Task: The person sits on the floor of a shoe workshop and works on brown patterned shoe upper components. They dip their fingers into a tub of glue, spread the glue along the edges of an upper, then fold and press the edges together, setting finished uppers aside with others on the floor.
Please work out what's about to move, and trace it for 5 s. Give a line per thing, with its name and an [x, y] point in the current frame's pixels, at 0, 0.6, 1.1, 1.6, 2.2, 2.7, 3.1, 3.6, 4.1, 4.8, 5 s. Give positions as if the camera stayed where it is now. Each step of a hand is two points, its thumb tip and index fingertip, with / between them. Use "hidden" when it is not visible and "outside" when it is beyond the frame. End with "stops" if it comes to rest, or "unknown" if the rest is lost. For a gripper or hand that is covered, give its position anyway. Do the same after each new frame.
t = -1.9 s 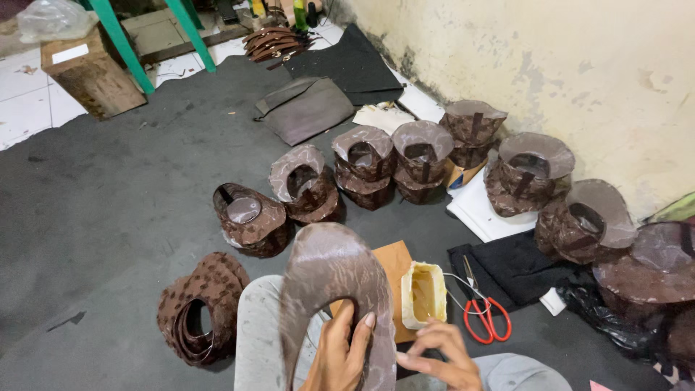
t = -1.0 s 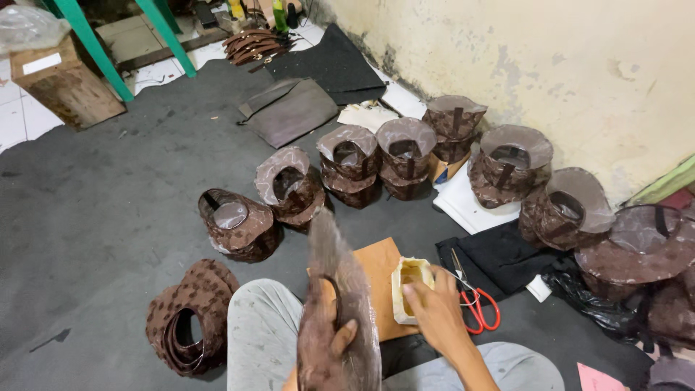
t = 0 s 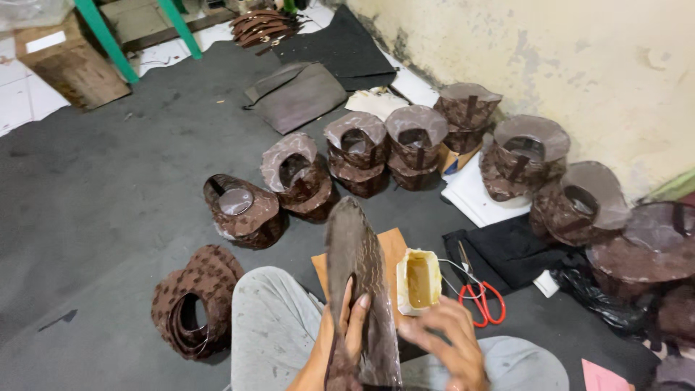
brown patterned shoe upper: [361, 299] [352, 288] [318, 293] [409, 254] [218, 188] [231, 196] stops
brown patterned shoe upper: [197, 298] [197, 298] [197, 298] [197, 298] [197, 298] [197, 298] [195, 290] [183, 312] [266, 253] [347, 258] [307, 288]
left hand: [364, 296]/[355, 276] [378, 312]/[371, 277] [360, 289]/[348, 261] [382, 310]/[389, 292] [229, 195]/[241, 181] [212, 279]/[192, 264] [208, 318]/[182, 310] [187, 334]/[177, 327] [259, 318]/[260, 298] [356, 313]/[340, 306] [356, 320]/[351, 304]
right hand: [429, 375]/[408, 331] [428, 369]/[407, 325] [451, 294]/[418, 277] [401, 326]/[476, 296] [478, 308]/[531, 289] [467, 311]/[504, 284] [467, 310]/[502, 282] [467, 313]/[497, 287] [469, 315]/[498, 289] [463, 310]/[489, 284] [435, 295]/[450, 267]

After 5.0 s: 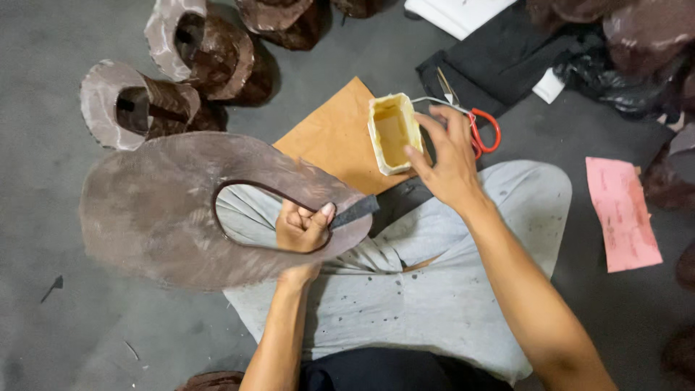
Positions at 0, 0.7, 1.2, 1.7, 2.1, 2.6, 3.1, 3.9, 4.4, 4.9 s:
brown patterned shoe upper: [223, 209] [415, 300] [418, 299] [421, 292] [425, 286] [359, 267] [334, 210] [310, 170] [289, 189] [299, 179]
left hand: [327, 207]/[317, 191] [207, 377]/[61, 325] unknown
right hand: [412, 149]/[423, 109] [374, 264]/[402, 198] [370, 260]/[377, 264] [371, 255]/[391, 262] [398, 243]/[427, 221] [398, 185]/[448, 109] [387, 134]/[391, 109] [419, 184]/[398, 176] [424, 251]/[371, 199] [406, 192]/[387, 178]

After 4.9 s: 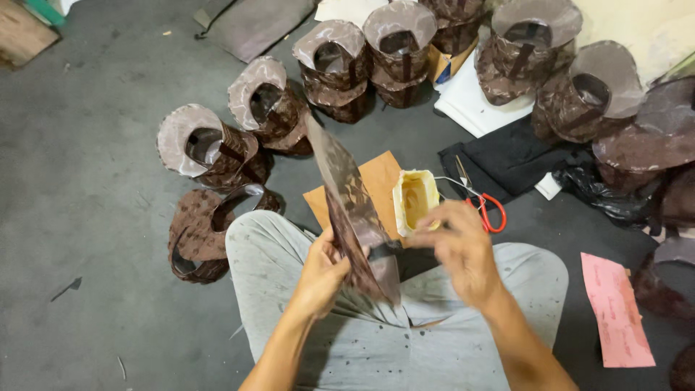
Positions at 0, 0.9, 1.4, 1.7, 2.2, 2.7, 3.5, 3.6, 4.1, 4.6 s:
brown patterned shoe upper: [353, 217] [348, 242] [355, 264] [353, 263] [351, 254] [370, 265] [382, 296] [378, 290] [369, 283] [371, 284]
left hand: [365, 250]/[363, 229] [371, 250]/[360, 213] [367, 249]/[361, 219] [363, 245]/[361, 225] [358, 247]/[361, 222] [362, 242]/[366, 226] [372, 242]/[378, 232] [369, 239]/[374, 229] [353, 224]/[356, 212] [355, 218]/[354, 204]
right hand: [435, 243]/[416, 232] [451, 266]/[402, 245] [421, 271]/[399, 242] [414, 273]/[399, 244] [422, 245]/[403, 232] [405, 213]/[420, 209] [447, 264]/[402, 239] [444, 271]/[400, 246] [437, 286]/[395, 251] [406, 270]/[415, 216]

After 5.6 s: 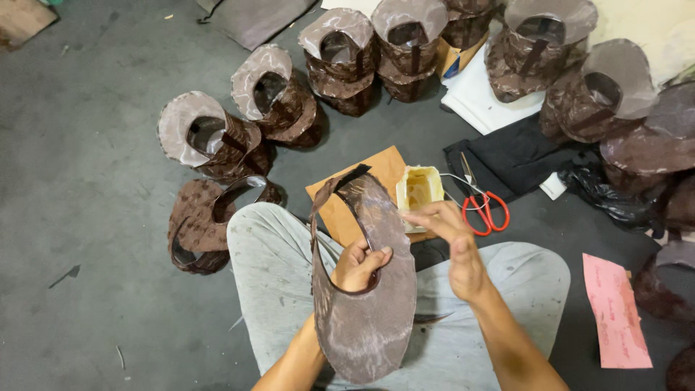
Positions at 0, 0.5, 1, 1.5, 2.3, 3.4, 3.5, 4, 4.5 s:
brown patterned shoe upper: [365, 280] [356, 281] [355, 278] [339, 271] [354, 268] [316, 287] [312, 283] [340, 285] [331, 282]
left hand: [385, 251]/[393, 245] [380, 244]/[388, 235] [373, 238]/[380, 224] [370, 266]/[365, 252] [378, 253]/[390, 257] [356, 263]/[368, 255] [352, 263]/[365, 251] [384, 279]/[401, 268] [372, 267]/[388, 253]
right hand: [462, 244]/[409, 220] [461, 269]/[408, 234] [448, 285]/[404, 240] [401, 207]/[416, 190] [500, 253]/[411, 254] [402, 207]/[422, 201] [410, 207]/[428, 208] [486, 223]/[406, 244] [493, 242]/[413, 243]

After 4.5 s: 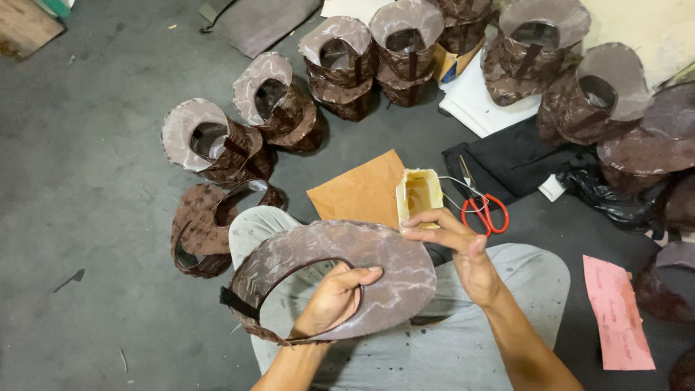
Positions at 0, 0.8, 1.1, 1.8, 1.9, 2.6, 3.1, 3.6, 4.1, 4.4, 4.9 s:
brown patterned shoe upper: [331, 282] [319, 279] [314, 277] [311, 286] [318, 287] [325, 286] [325, 280] [321, 277] [325, 277] [323, 273] [306, 278]
left hand: [372, 267]/[388, 253] [361, 261]/[379, 249] [353, 253]/[369, 244] [353, 261]/[361, 250] [356, 260]/[366, 256] [363, 259]/[376, 251] [351, 245]/[362, 241] [369, 261]/[371, 252] [376, 258]/[378, 247] [369, 252]/[370, 242] [360, 261]/[363, 249]
right hand: [489, 241]/[412, 243] [473, 250]/[408, 231] [462, 260]/[409, 235] [411, 209]/[423, 210] [426, 213]/[426, 214] [461, 264]/[410, 235] [429, 227]/[413, 219] [422, 214]/[431, 220] [469, 267]/[407, 248] [453, 278]/[403, 255] [401, 212]/[418, 198]

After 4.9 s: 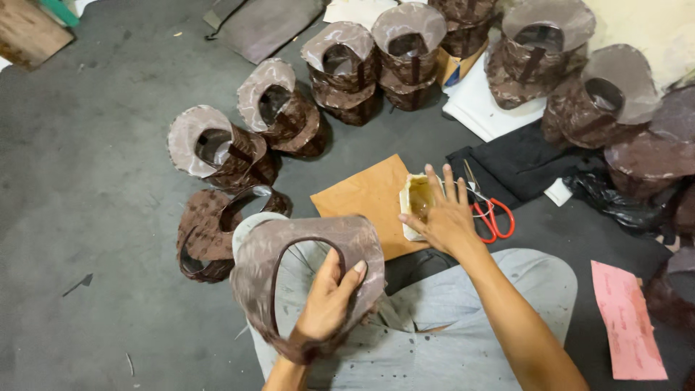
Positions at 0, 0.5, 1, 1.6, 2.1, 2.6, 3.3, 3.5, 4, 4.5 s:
brown patterned shoe upper: [308, 285] [343, 282] [341, 272] [391, 254] [368, 252] [343, 253] [361, 249] [388, 243] [363, 284] [396, 293]
left hand: [362, 268]/[365, 255] [392, 266]/[388, 261] [381, 254]/[366, 264] [360, 263]/[352, 223] [375, 249]/[374, 233] [381, 251]/[388, 231] [402, 270]/[399, 245] [398, 271]/[405, 253] [402, 261]/[397, 249] [392, 240]/[399, 217]
right hand: [404, 217]/[421, 203] [487, 265]/[413, 245] [459, 307]/[404, 274] [425, 216]/[430, 200] [442, 253]/[444, 217] [417, 279]/[463, 207] [423, 277]/[466, 209] [422, 278]/[466, 208] [421, 269]/[472, 204] [446, 255]/[532, 205]

